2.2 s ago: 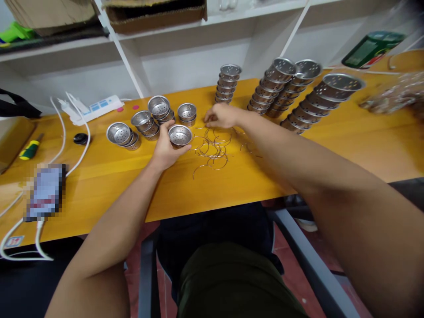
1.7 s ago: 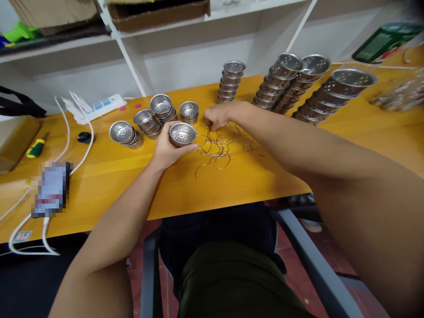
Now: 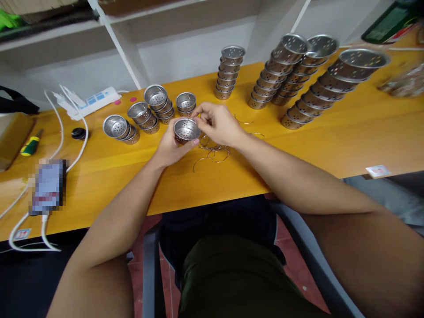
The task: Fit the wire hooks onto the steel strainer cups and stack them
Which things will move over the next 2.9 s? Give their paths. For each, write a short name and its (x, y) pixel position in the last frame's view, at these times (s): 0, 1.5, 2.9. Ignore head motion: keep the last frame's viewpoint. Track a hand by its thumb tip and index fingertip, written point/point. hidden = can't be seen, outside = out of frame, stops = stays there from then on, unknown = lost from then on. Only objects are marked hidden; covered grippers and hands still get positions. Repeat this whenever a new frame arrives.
curved wire hook: (196, 118) (191, 131) (186, 129)
right hand: (186, 122)/(190, 123) (188, 143)/(194, 133) (185, 145)/(183, 135)

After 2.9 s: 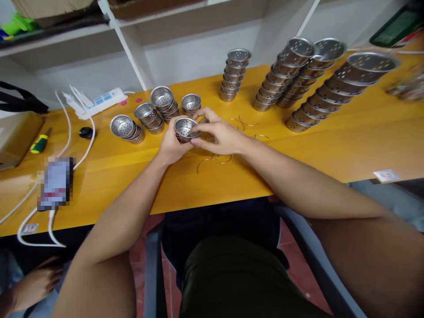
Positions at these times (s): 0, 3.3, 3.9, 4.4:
perforated steel strainer cup: (186, 129) (191, 95) stops
perforated steel strainer cup: hidden (205, 101) (194, 133) (184, 127)
perforated steel strainer cup: hidden (214, 93) (203, 126) (235, 102)
left hand: (202, 143)/(187, 119) (204, 145)/(188, 115) (208, 148)/(197, 125) (198, 139)/(182, 114)
right hand: (190, 145)/(188, 135) (198, 118)/(206, 84) (184, 139)/(185, 114) (225, 112)/(235, 90)

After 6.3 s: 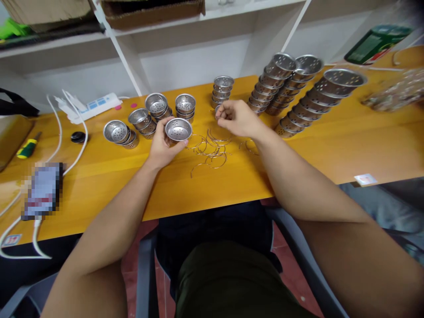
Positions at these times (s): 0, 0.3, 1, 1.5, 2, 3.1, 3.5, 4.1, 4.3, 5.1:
perforated steel strainer cup: (178, 131) (178, 131) (183, 136) (187, 138) (187, 139) (184, 138) (185, 138) (184, 137) (181, 134) (200, 108)
curved wire hook: (216, 116) (208, 121) (197, 125) (195, 131) (191, 133) (190, 141) (190, 141) (190, 138) (188, 134) hidden
left hand: (187, 145)/(173, 119) (186, 148)/(175, 121) (194, 149)/(179, 126) (198, 152)/(185, 128) (200, 148)/(185, 131) (197, 152)/(184, 131) (197, 152)/(185, 130) (196, 151)/(182, 127) stops
right hand: (211, 124)/(215, 119) (201, 124)/(207, 119) (194, 132)/(197, 127) (193, 133)/(191, 130) (188, 134)/(191, 133) (187, 149)/(193, 141) (187, 149)/(193, 141) (189, 147)/(189, 134) (191, 140)/(188, 135) (188, 125)/(190, 97)

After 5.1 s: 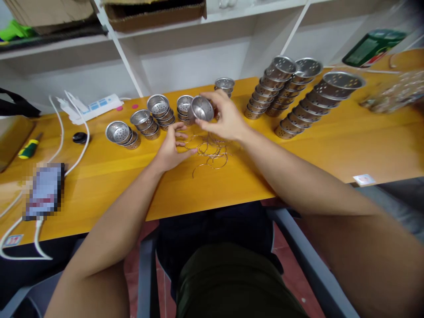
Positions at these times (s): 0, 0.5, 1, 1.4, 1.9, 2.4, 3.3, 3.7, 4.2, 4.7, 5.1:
perforated steel strainer cup: (202, 110) (187, 98) stops
perforated steel strainer cup: (224, 85) (224, 85) (224, 85) (224, 85) (224, 84) (223, 83) (186, 140) (180, 135) stops
curved wire hook: hidden hidden hidden hidden hidden hidden hidden hidden (219, 137) (216, 119) (207, 120)
right hand: (189, 126)/(192, 98) (178, 118)/(179, 95) (177, 123)/(172, 97) (174, 117)/(173, 83) unknown

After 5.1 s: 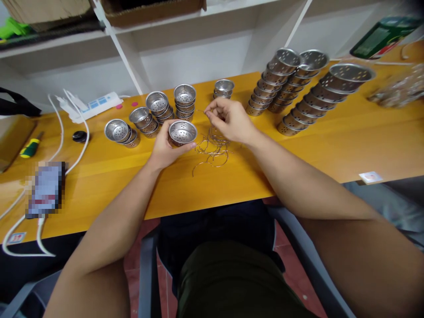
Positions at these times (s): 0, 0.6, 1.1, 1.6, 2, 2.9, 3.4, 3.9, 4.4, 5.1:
perforated steel strainer cup: (182, 133) (183, 134) (184, 135) (188, 136) (184, 136) (185, 136) (183, 134) (218, 100) (202, 111) (202, 112)
curved wire hook: (207, 117) (198, 119) (194, 124) (193, 129) (193, 134) (191, 137) (188, 135) hidden hidden hidden
left hand: (195, 148)/(181, 123) (195, 149)/(183, 124) (196, 149)/(183, 124) (204, 153)/(185, 124) (198, 149)/(186, 127) (199, 149)/(186, 125) (199, 148)/(182, 123) (194, 147)/(185, 125) (192, 146)/(184, 127) (190, 143)/(186, 130)
right hand: (196, 115)/(201, 116) (191, 118)/(190, 116) (188, 127)/(189, 127) (191, 131)/(187, 127) (187, 138)/(191, 135) (189, 144)/(190, 134) (184, 152)/(181, 136) (204, 119)/(211, 92) (195, 125)/(199, 111) (216, 97)/(221, 97)

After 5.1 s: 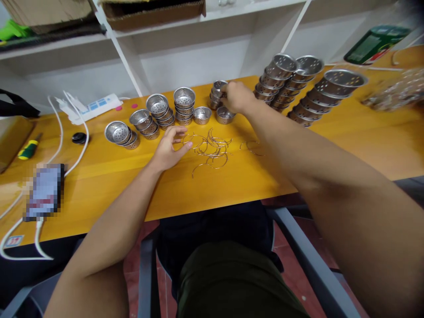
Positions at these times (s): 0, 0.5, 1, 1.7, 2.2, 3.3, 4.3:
perforated steel strainer cup: (221, 88) (227, 87) (224, 90) (227, 72) (188, 135) (183, 136) (191, 140)
curved wire hook: hidden hidden hidden hidden hidden (214, 136) (200, 129)
left hand: (190, 145)/(186, 132) (190, 145)/(186, 132) (189, 145)/(186, 132) (189, 145)/(185, 131) (198, 153)/(187, 126) (196, 150)/(180, 128) (201, 154)/(187, 129)
right hand: (216, 100)/(220, 101) (217, 96)/(226, 99) (215, 95)/(221, 99) (214, 78)/(221, 84) (196, 149)/(192, 149) (221, 141)/(221, 142) (196, 129)/(194, 132)

